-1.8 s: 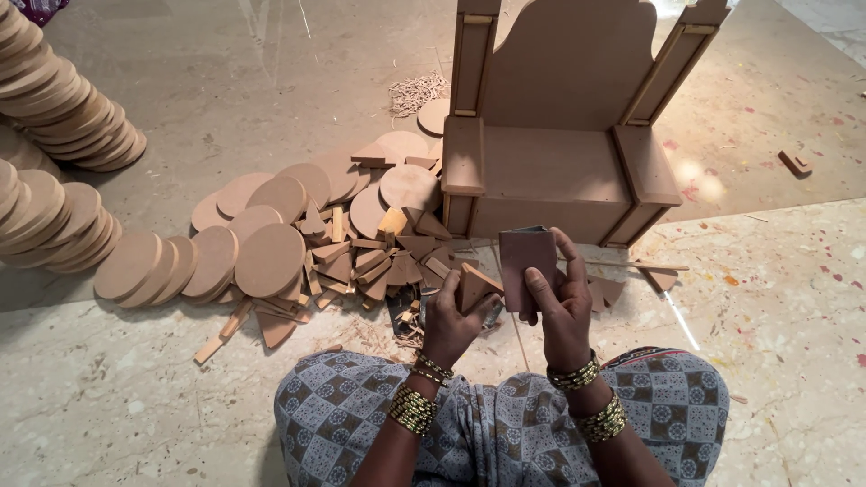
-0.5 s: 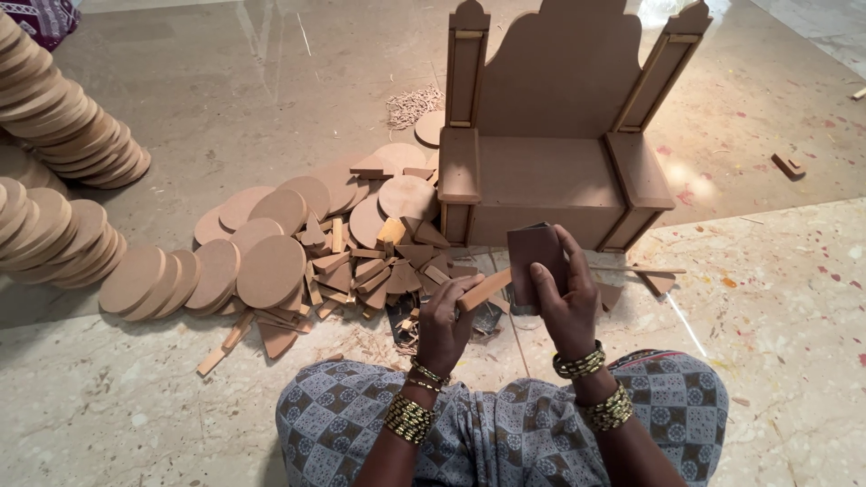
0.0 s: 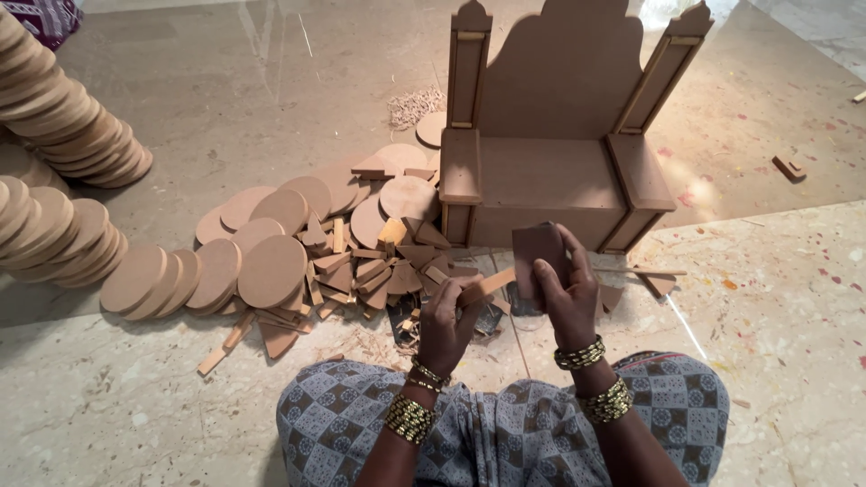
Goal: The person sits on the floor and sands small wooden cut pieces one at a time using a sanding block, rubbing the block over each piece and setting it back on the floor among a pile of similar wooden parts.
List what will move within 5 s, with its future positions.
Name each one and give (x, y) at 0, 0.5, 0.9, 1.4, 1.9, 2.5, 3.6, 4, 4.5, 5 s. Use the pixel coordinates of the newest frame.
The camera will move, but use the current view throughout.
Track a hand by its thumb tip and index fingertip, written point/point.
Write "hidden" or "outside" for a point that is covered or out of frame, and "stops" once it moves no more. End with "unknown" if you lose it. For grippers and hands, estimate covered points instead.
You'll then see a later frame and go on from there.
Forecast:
folded dark sandpaper block: (540, 262) (529, 266) (526, 269) (533, 271) (527, 275) (495, 292) (544, 271) (562, 262) (503, 261) (504, 255)
left hand: (482, 295)/(477, 278) (493, 301)/(486, 274) (488, 306)/(488, 283) (491, 301)/(486, 276) (486, 297)/(435, 249) (493, 301)/(444, 252) (490, 303)/(443, 258) (491, 293)/(454, 252) (474, 283)/(467, 260) (485, 297)/(479, 275)
right hand: (537, 262)/(556, 225) (536, 270)/(550, 233) (527, 277)/(548, 236) (535, 274)/(558, 236) (527, 280)/(551, 242) (503, 302)/(512, 258) (545, 275)/(557, 236) (560, 270)/(559, 242) (487, 302)/(492, 281) (502, 299)/(503, 267)

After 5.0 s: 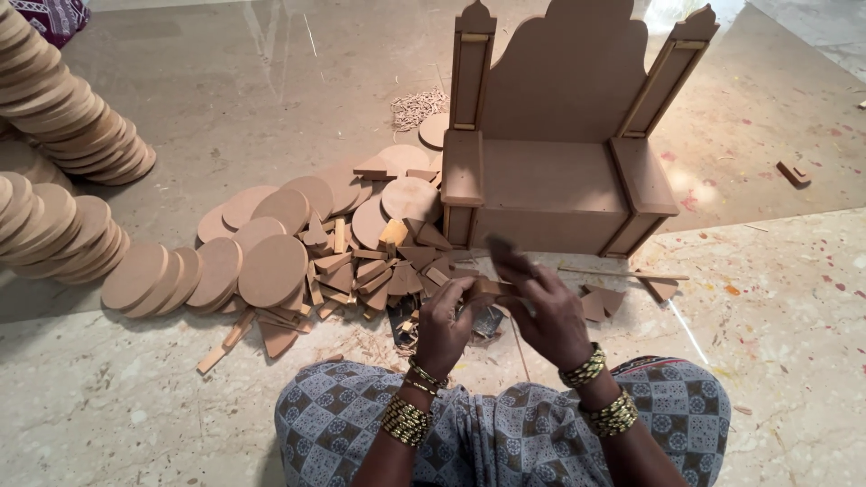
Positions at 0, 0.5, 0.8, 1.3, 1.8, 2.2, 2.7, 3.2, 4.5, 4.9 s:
folded dark sandpaper block: (505, 257) (524, 272) (529, 269) (513, 295) (607, 278) (498, 312) (514, 291) (529, 291) (517, 278) (522, 280)
triangular wooden wedge: (487, 288) (484, 289) (489, 288) (483, 299) (581, 292) (648, 287) stops
flat pale wooden strip: hidden hidden hidden hidden (485, 301) (468, 296) (486, 314) (490, 313) (486, 305) (488, 307)
left hand: (485, 299)/(480, 277) (487, 298)/(484, 281) (483, 297)/(479, 279) (479, 308)/(477, 288) (442, 306)/(433, 298) (460, 297)/(472, 278) (463, 302)/(467, 286) (473, 310)/(475, 294) (463, 284)/(487, 305) (470, 286)/(492, 320)
right hand: (502, 301)/(504, 270) (514, 290)/(536, 233) (523, 282)/(544, 231) (496, 323)/(490, 314) (619, 284)/(623, 281) (505, 317)/(503, 311) (522, 299)/(525, 291) (526, 298)/(526, 297) (517, 286)/(524, 261) (525, 285)/(527, 268)

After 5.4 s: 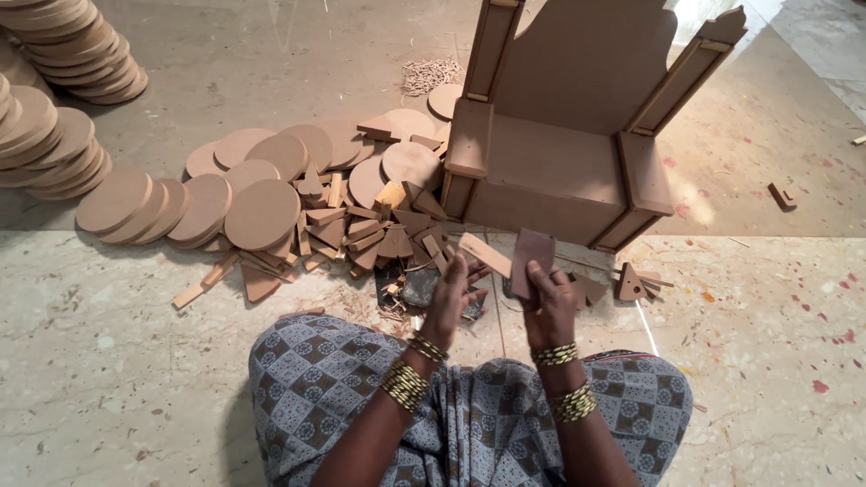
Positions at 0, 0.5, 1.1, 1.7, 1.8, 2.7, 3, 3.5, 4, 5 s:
folded dark sandpaper block: (532, 262) (498, 288) (534, 255) (493, 282) (527, 257) (510, 260) (507, 265) (502, 272) (480, 275) (500, 255)
flat pale wooden strip: (486, 254) (471, 254) (486, 284) (466, 305) (477, 293) (471, 295) (466, 293) (466, 299) (456, 298) (466, 287)
left hand: (457, 255)/(471, 245) (450, 258)/(483, 267) (475, 274)/(490, 285) (472, 279)/(479, 288) (474, 281)/(486, 293) (477, 268)/(482, 272) (447, 252)/(480, 264) (417, 251)/(493, 246) (410, 248)/(476, 233) (409, 250)/(471, 228)
right hand: (538, 264)/(535, 262) (505, 292)/(508, 275) (529, 262)/(536, 250) (503, 282)/(509, 261) (521, 264)/(528, 250) (513, 262)/(517, 251) (517, 266)/(524, 240) (512, 271)/(516, 244) (492, 275)/(500, 243) (504, 262)/(513, 236)

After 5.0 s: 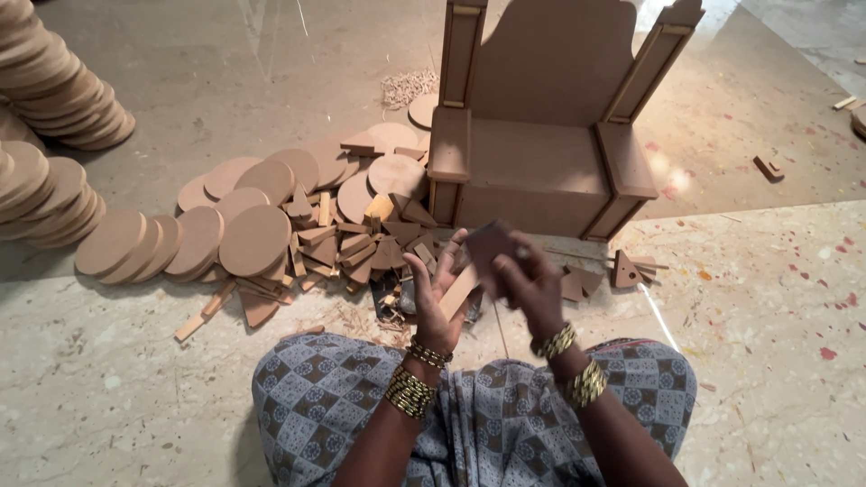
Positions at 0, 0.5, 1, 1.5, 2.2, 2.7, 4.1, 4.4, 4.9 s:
folded dark sandpaper block: (492, 256) (484, 269) (493, 264) (502, 249) (475, 283) (499, 263) (465, 308) (484, 284) (472, 284)
flat pale wooden strip: (460, 291) (461, 294) (462, 297) (462, 291) (449, 303) (455, 297) (472, 262) (461, 254) (454, 280)
left hand: (401, 260)/(460, 232) (452, 292)/(454, 231) (439, 255)/(486, 258) (457, 272)/(461, 243) (453, 267)/(456, 241) (394, 264)/(460, 236) (406, 261)/(453, 230) (432, 291)/(433, 219) (403, 271)/(424, 227)
right hand: (496, 262)/(503, 236) (499, 266)/(488, 260) (501, 263)/(495, 253) (506, 254)/(502, 247) (483, 290)/(478, 272) (504, 263)/(496, 254) (475, 303)/(472, 283) (498, 283)/(498, 257) (481, 293)/(472, 283)

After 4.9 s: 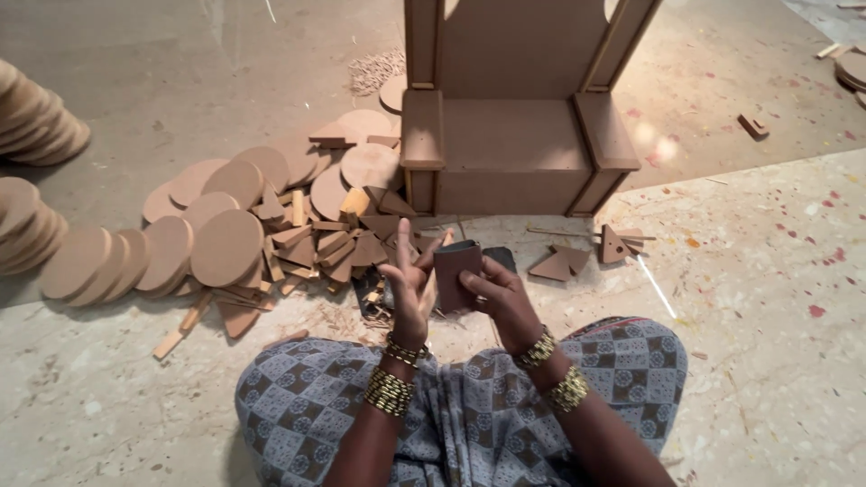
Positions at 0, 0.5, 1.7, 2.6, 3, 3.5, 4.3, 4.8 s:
folded dark sandpaper block: (457, 276) (531, 256) (519, 258) (485, 271) (497, 264) (484, 263) (491, 259) (482, 270)
flat pale wooden strip: (434, 277) (520, 262) (578, 266) stops
flat pale wooden strip: (408, 252) (408, 252) (389, 259) (458, 299) (462, 286) (458, 280) (456, 272) (457, 287)
left hand: (382, 271)/(403, 221) (453, 273)/(456, 273) (412, 283)/(416, 272) (467, 289)/(457, 264) (414, 261)/(472, 254) (423, 248)/(458, 239) (398, 251)/(441, 231) (421, 254)/(443, 237)
right hand: (467, 284)/(458, 274) (533, 254)/(533, 256) (519, 251)/(519, 248) (489, 264)/(486, 258) (498, 258)/(497, 250) (480, 258)/(485, 246) (483, 254)/(487, 242) (480, 266)/(480, 250)

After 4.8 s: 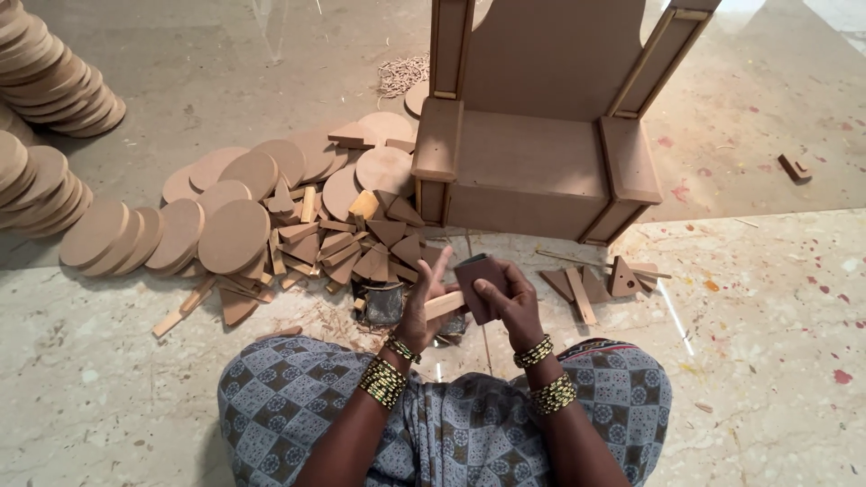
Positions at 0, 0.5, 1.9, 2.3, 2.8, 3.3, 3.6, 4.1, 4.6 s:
folded dark sandpaper block: (482, 287) (475, 295) (461, 302) (461, 302) (479, 300) (497, 275) (470, 300) (472, 288) (467, 327)
flat pale wooden strip: (445, 304) (441, 304) hidden hidden hidden (449, 292) (436, 303) (437, 309) (441, 330)
left hand: (419, 264)/(447, 248) (405, 266)/(435, 256) (402, 256)/(459, 251) (403, 254)/(458, 249) (436, 287)/(429, 236) (387, 260)/(438, 243) (378, 268)/(451, 265) (380, 269)/(446, 259) (417, 283)/(470, 293)
right hand: (479, 282)/(483, 266) (473, 296)/(476, 276) (462, 303)/(467, 280) (461, 301)/(466, 275) (482, 290)/(481, 268) (495, 271)/(498, 254) (472, 297)/(481, 274) (472, 288)/(477, 267) (464, 323)/(464, 316)

